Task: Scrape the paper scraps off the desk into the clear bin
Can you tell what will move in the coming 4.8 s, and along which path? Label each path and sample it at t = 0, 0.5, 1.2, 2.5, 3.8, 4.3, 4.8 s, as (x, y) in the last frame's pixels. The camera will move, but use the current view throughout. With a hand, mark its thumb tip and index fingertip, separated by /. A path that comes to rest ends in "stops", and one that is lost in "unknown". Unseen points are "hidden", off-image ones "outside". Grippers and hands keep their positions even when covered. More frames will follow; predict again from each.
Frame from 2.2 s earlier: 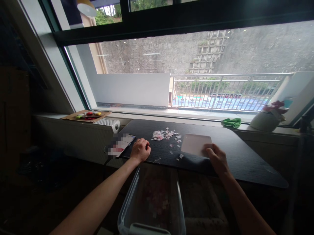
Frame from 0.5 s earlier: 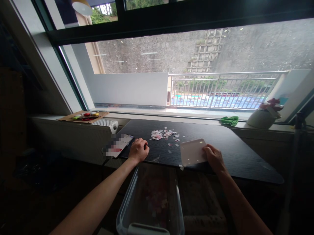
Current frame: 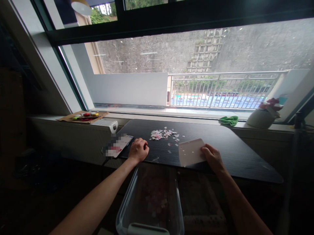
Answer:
white plastic scraper: (191, 153) (196, 152) (198, 141) (180, 148) (185, 140) (178, 147) (174, 144)
right hand: (202, 148)/(202, 152) (206, 147)/(207, 153) (207, 146)/(207, 148) (190, 149)/(188, 148) (192, 145)/(191, 143) (187, 148)/(186, 145) (180, 147)/(180, 145)

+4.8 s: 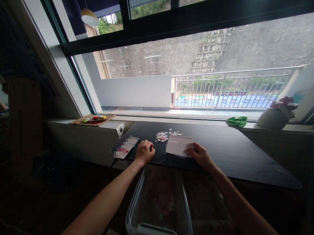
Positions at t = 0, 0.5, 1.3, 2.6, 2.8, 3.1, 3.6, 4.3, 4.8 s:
white plastic scraper: (179, 146) (177, 150) (180, 152) (190, 150) (204, 148) (205, 144) (200, 140) (197, 141) (197, 141)
right hand: (186, 149)/(186, 147) (185, 151)/(184, 149) (190, 152)/(188, 151) (201, 151)/(198, 150) (214, 150)/(211, 148) (212, 148)/(211, 146) (206, 143)/(206, 141) (206, 144)/(204, 142) (207, 145)/(205, 143)

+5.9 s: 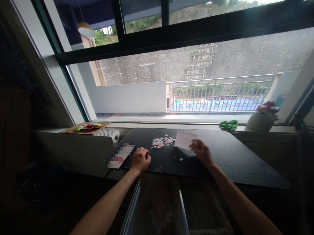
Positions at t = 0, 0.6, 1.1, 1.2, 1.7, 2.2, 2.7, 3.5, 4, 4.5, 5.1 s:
white plastic scraper: (186, 140) (193, 152) (193, 153) (194, 152) (192, 152) (201, 154) (198, 158) (197, 160) (193, 150) (186, 154) (179, 161)
left hand: (147, 155)/(149, 155) (148, 155)/(149, 155) (147, 155)/(149, 155) (148, 155)/(149, 156) (147, 155)/(149, 155) (147, 155)/(149, 155) (147, 155)/(149, 146) (147, 155)/(148, 146) (147, 155)/(149, 147) (148, 156)/(150, 149) (149, 156)/(150, 149)
right hand: (193, 144)/(192, 142) (202, 149)/(199, 149) (204, 150)/(200, 151) (205, 150)/(201, 151) (203, 150)/(199, 150) (212, 153)/(209, 153) (206, 154)/(204, 155) (206, 156)/(203, 157) (203, 152)/(202, 152) (193, 155)/(192, 155) (188, 160)/(186, 161)

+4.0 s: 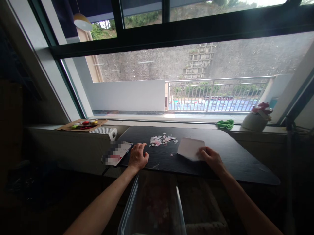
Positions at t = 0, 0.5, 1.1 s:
white plastic scraper: (190, 148) (183, 151) (176, 159)
right hand: (200, 150)/(198, 150) (190, 153)/(189, 153) (185, 158)/(184, 158)

